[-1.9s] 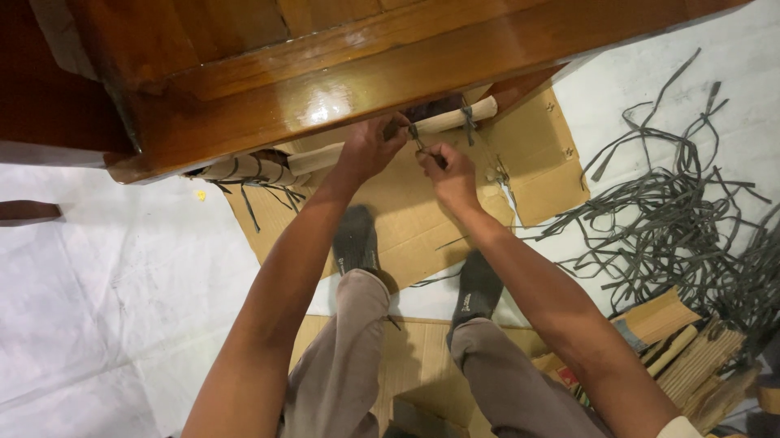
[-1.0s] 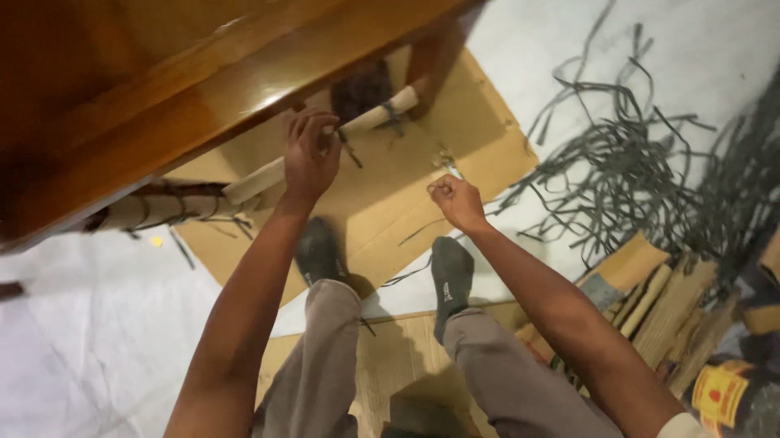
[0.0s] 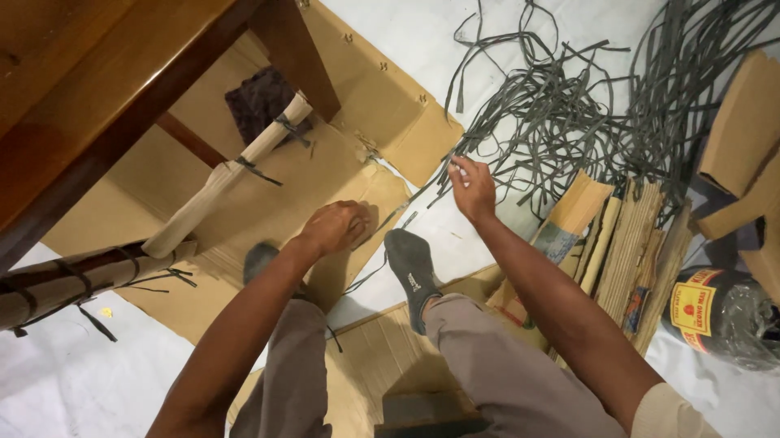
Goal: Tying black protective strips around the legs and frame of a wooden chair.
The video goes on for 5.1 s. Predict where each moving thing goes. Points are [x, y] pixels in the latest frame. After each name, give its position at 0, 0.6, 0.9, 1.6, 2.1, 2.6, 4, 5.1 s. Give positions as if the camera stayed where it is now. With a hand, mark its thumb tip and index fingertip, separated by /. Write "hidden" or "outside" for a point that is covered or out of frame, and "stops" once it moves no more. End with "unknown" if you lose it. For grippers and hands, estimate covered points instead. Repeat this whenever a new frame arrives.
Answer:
black tying strip: [458, 163] [403, 160] [339, 196] [313, 213] [281, 243] [200, 260] [165, 295] [178, 207]
long black strip: hidden [428, 150] [397, 166] [360, 194] [341, 205] [307, 217] stops
left hand: [362, 225]/[366, 218] [355, 209]/[361, 200] [336, 190]/[338, 189] [306, 216]/[306, 215] [281, 258]/[282, 254] [201, 277]/[205, 271] [153, 308]/[163, 309] [189, 228]/[172, 224]
right hand: [450, 169]/[453, 159] [396, 181]/[387, 168] [348, 220]/[340, 211] [349, 237]/[336, 220] [342, 240]/[342, 227] [355, 253]/[351, 238] [333, 263]/[328, 252] [244, 216]/[206, 190]

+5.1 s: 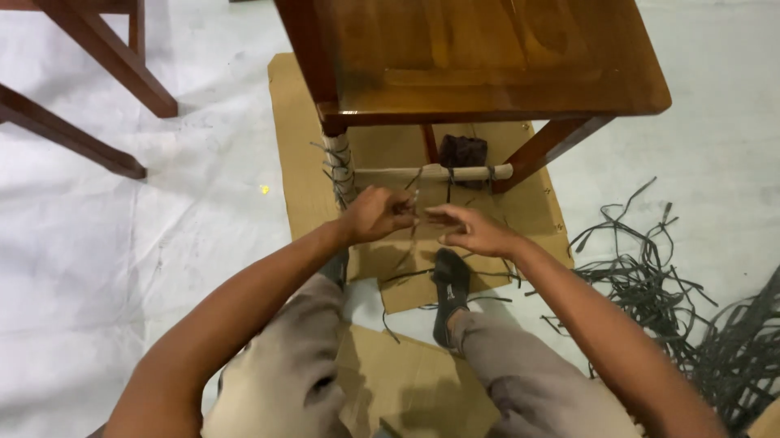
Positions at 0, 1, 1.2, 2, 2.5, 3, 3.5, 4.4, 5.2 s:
black tying strip: [413, 207] [414, 191] [411, 186] [419, 189] [413, 186] [412, 204] [421, 209] [424, 227] [421, 235]
left hand: [418, 224]/[404, 213] [417, 185]/[409, 186] [416, 190]/[410, 195] [404, 196]/[399, 197] [413, 200]/[410, 199] [404, 201]/[401, 201] [420, 210]/[424, 203] [413, 191]/[405, 185] [421, 176]/[408, 162]
right hand: [441, 241]/[427, 210] [427, 215]/[422, 211] [424, 197]/[416, 187] [427, 206]/[431, 203] [418, 198]/[418, 193] [419, 208]/[422, 205] [431, 198]/[424, 201] [429, 198]/[422, 195] [421, 202]/[416, 198]

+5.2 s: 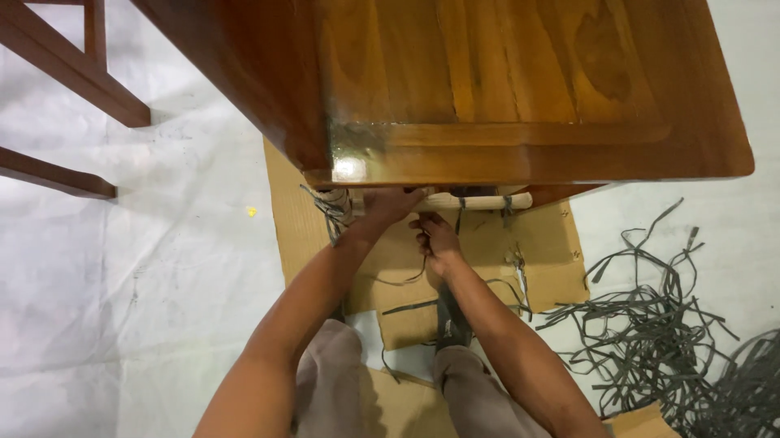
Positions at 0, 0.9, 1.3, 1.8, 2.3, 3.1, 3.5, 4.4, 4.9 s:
black tying strip: [423, 258] [426, 221] [424, 220] [430, 219] [432, 202] [430, 204] [429, 208] stops
left hand: [425, 192]/[411, 172] [425, 194]/[417, 187] [427, 198]/[420, 191] [426, 199]/[420, 190] [425, 200]/[422, 195] [424, 204]/[422, 202] [423, 200]/[422, 191] stops
right hand: [423, 220]/[418, 215] [427, 221]/[420, 214] [426, 225]/[418, 218] [437, 222]/[431, 228] [438, 178]/[436, 186] [457, 186]/[446, 197] [433, 221]/[429, 212] [422, 214]/[422, 207] [424, 219]/[417, 220]

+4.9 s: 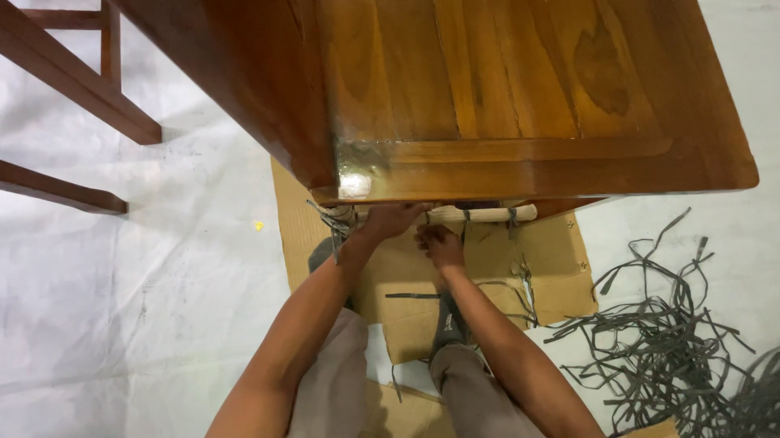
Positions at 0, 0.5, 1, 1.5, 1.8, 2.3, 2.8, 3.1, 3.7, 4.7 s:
left hand: [425, 205]/[422, 196] [425, 196]/[412, 187] [424, 203]/[420, 195] [421, 210]/[420, 201] [427, 214]/[422, 206] [419, 210]/[417, 203] [419, 209]/[415, 198] [420, 219]/[418, 209] [411, 199]/[405, 193] [417, 199]/[416, 203]
right hand: [425, 229]/[418, 230] [432, 227]/[429, 224] [430, 224]/[427, 223] [424, 220]/[422, 208] [430, 213]/[430, 206] [427, 206]/[434, 207] [427, 212]/[428, 216] [430, 209]/[427, 218] [435, 212]/[431, 222] [435, 227]/[428, 226]

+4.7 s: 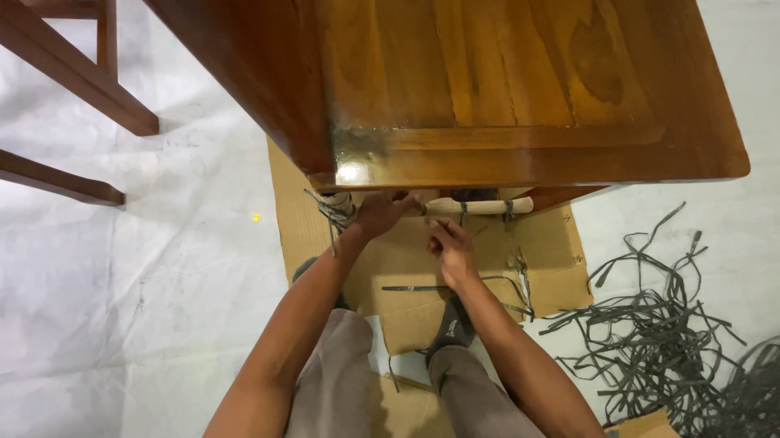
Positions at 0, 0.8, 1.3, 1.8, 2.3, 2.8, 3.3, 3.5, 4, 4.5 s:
right hand: [434, 224]/[427, 223] [425, 210]/[429, 211] [430, 207]/[432, 205] [426, 205]/[429, 200] [424, 211]/[427, 207] [423, 213]/[423, 217] [426, 207]/[423, 212] [427, 207]/[422, 210] [427, 216]/[428, 222] [428, 226]/[432, 227]

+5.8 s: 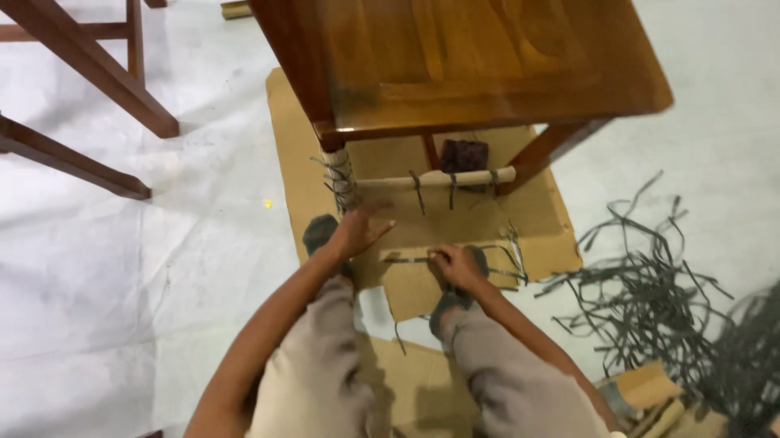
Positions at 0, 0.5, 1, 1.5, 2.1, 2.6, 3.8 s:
black tying strip: hidden hidden hidden [585, 319] [578, 317] [562, 296] [495, 253]
left hand: [390, 222]/[385, 198] [415, 265]/[421, 244] [508, 293]/[518, 271] [496, 304]/[496, 297] [490, 292]/[489, 286] [481, 285]/[480, 278] [496, 234]/[483, 236]
right hand: [433, 256]/[432, 251] [528, 276]/[525, 267] [694, 304]/[693, 288] [594, 327]/[597, 322] [543, 325]/[562, 310] [544, 300]/[545, 290] [502, 260]/[491, 260]

